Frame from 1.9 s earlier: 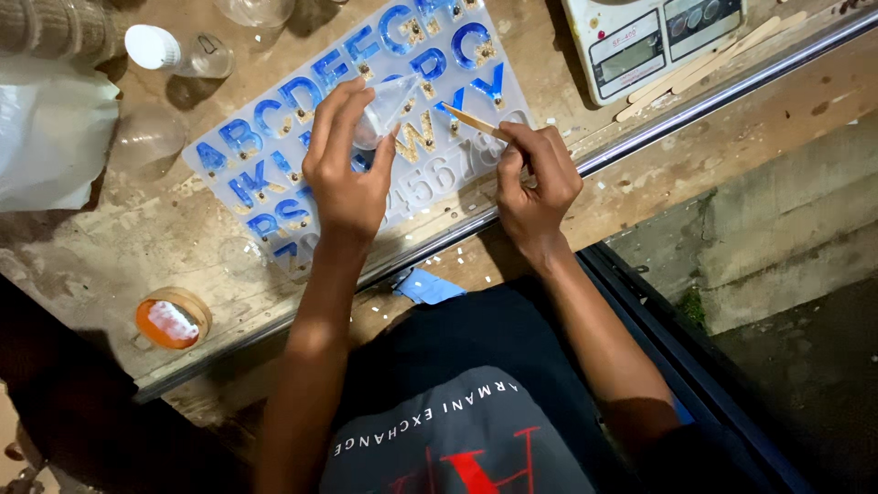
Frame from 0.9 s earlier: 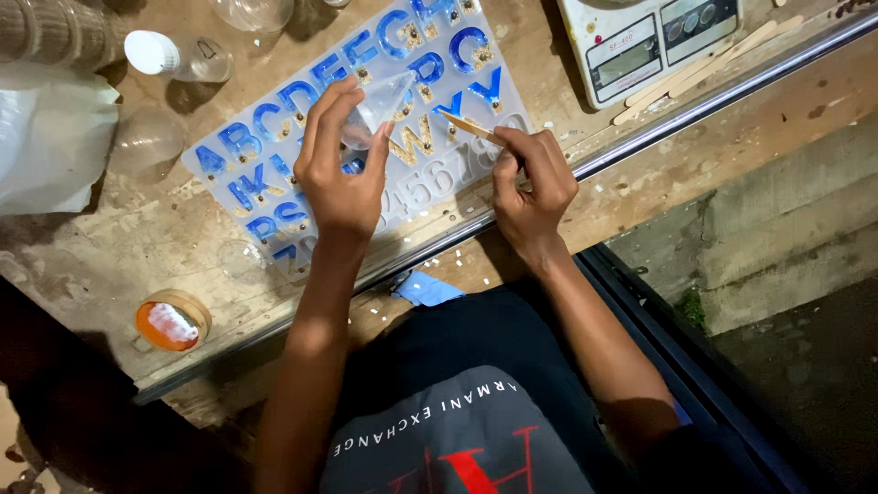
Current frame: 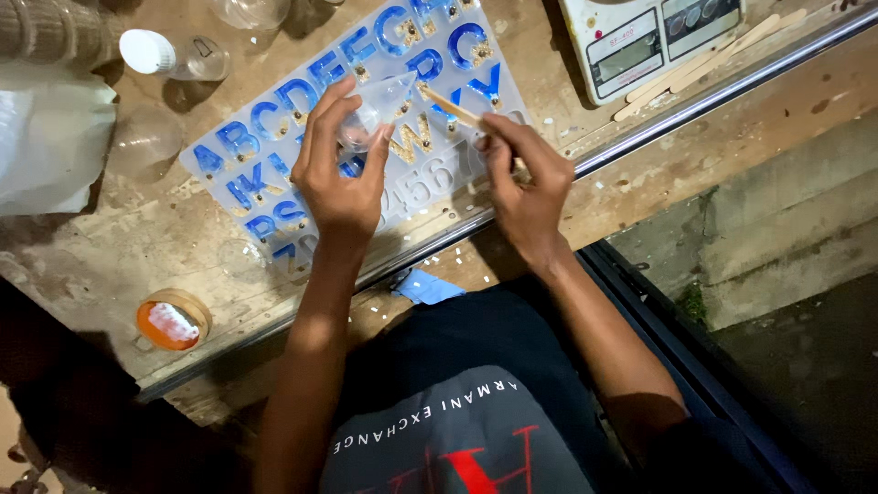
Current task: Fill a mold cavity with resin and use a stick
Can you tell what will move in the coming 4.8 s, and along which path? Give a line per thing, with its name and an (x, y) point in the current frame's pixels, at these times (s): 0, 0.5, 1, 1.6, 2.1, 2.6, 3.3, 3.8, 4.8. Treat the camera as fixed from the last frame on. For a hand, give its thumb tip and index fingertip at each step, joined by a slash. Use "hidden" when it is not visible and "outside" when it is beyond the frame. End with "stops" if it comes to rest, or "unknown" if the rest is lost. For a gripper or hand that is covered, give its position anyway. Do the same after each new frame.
small clear plastic cup: (373, 113) (367, 123) (363, 144) (404, 97) (411, 88) (391, 80) (414, 86) stops
wooden craft stick: (457, 113) (437, 102) (466, 108) (484, 74) stops
left hand: (386, 124)/(361, 102) (383, 131)/(358, 109) (390, 149)/(352, 124) (416, 112)/(393, 79) (422, 103)/(406, 67) (404, 90)/(386, 59) (421, 103)/(409, 66) stops
right hand: (495, 136)/(484, 117) (463, 147)/(462, 116) (509, 148)/(494, 129) (517, 114)/(507, 96) (520, 114)/(510, 91) stops

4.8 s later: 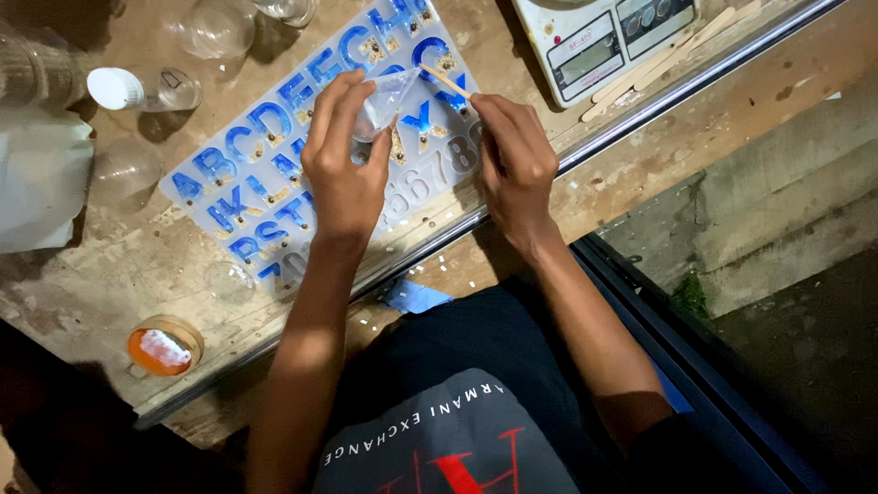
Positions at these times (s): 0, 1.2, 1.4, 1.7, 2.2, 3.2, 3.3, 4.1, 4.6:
small clear plastic cup: (381, 104) (378, 97) (375, 98) (375, 97) (375, 100) (354, 172) (342, 187) (310, 371) (301, 380)
wooden craft stick: (449, 82) (450, 87) (451, 85) (454, 86) (451, 84) (455, 126) (452, 147) (414, 297) (334, 325)
left hand: (387, 118)/(376, 88) (388, 108)/(371, 81) (386, 110)/(368, 84) (387, 113)/(369, 86) (387, 110)/(367, 83) (387, 171)/(343, 149) (379, 185)/(328, 162) (343, 361)/(288, 373) (339, 367)/(281, 382)
right hand: (486, 122)/(475, 99) (489, 124)/(477, 101) (491, 121)/(478, 101) (492, 119)/(479, 99) (489, 119)/(479, 100) (500, 142)/(489, 129) (505, 150)/(487, 141) (449, 276)/(432, 270) (377, 342)/(360, 317)

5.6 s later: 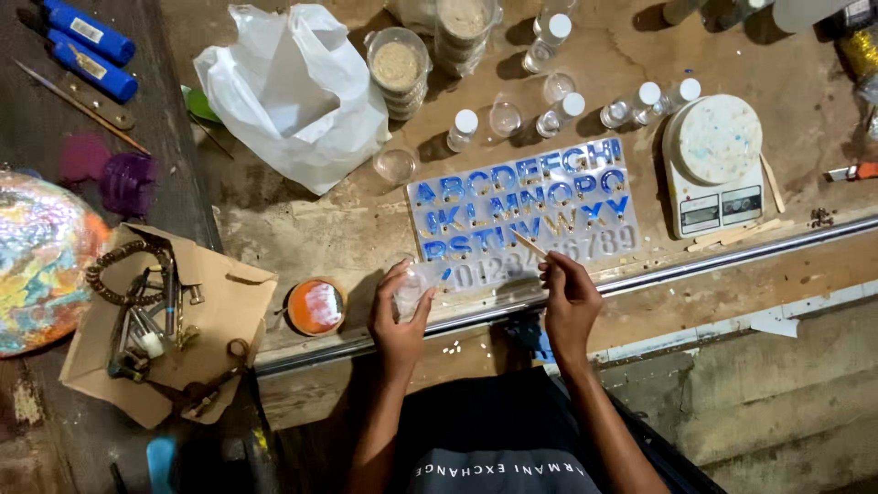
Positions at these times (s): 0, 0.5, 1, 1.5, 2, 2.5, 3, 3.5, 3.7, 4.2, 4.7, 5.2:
small clear plastic cup: (412, 292) (410, 280) (402, 278) (403, 277) (401, 277) (401, 278) (404, 276) stops
wooden craft stick: (530, 246) (525, 243) (473, 265) (458, 268) stops
left hand: (434, 289)/(406, 275) (429, 284)/(408, 268) (415, 282)/(399, 268) (406, 286)/(396, 260) (406, 287)/(393, 262) (403, 287)/(392, 262) (406, 290)/(400, 263) stops
right hand: (559, 266)/(550, 253) (551, 263)/(541, 252) (500, 275)/(487, 268) (485, 288)/(472, 277) stops

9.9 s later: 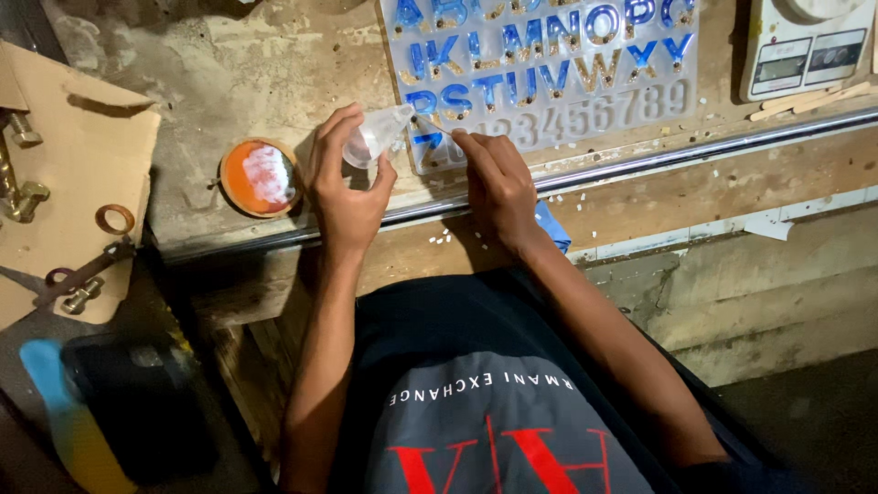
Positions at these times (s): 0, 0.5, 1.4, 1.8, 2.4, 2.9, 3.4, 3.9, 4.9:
small clear plastic cup: (376, 134) (372, 138) (383, 140) (420, 126) (414, 123) (416, 126) (418, 125) stops
wooden craft stick: (438, 125) (453, 121) (461, 136) (513, 117) (502, 102) (498, 104) (498, 105) (493, 105) (489, 108)
left hand: (378, 152)/(360, 116) (383, 157)/(355, 121) (394, 155)/(364, 125) (431, 142)/(413, 105) (413, 140)/(411, 103) (413, 146)/(410, 104) (415, 143)/(412, 105) (415, 144)/(412, 103) (421, 138)/(420, 105)
right hand: (473, 151)/(454, 136) (490, 137)/(475, 119) (498, 160)/(487, 139) (551, 138)/(540, 120) (537, 120)/(527, 101) (532, 124)/(525, 102) (531, 124)/(521, 106) (527, 128)/(518, 108) (521, 130)/(513, 108)

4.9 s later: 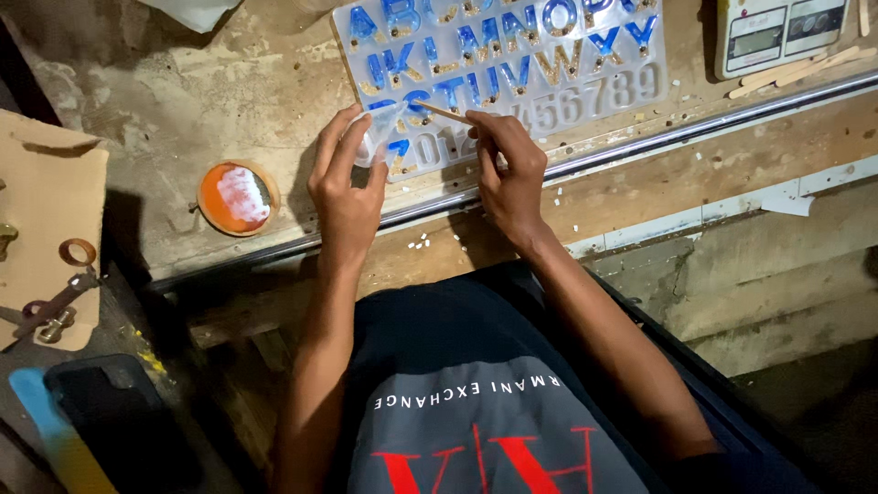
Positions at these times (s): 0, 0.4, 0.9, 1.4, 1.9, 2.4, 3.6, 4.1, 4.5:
right hand: (481, 131)/(468, 110) (481, 132)/(468, 111) (479, 133)/(465, 113) (480, 134)/(466, 112) (481, 132)/(467, 111) (479, 133)/(466, 112) (465, 145)/(449, 127) (484, 139)/(463, 123) (481, 141)/(465, 126)

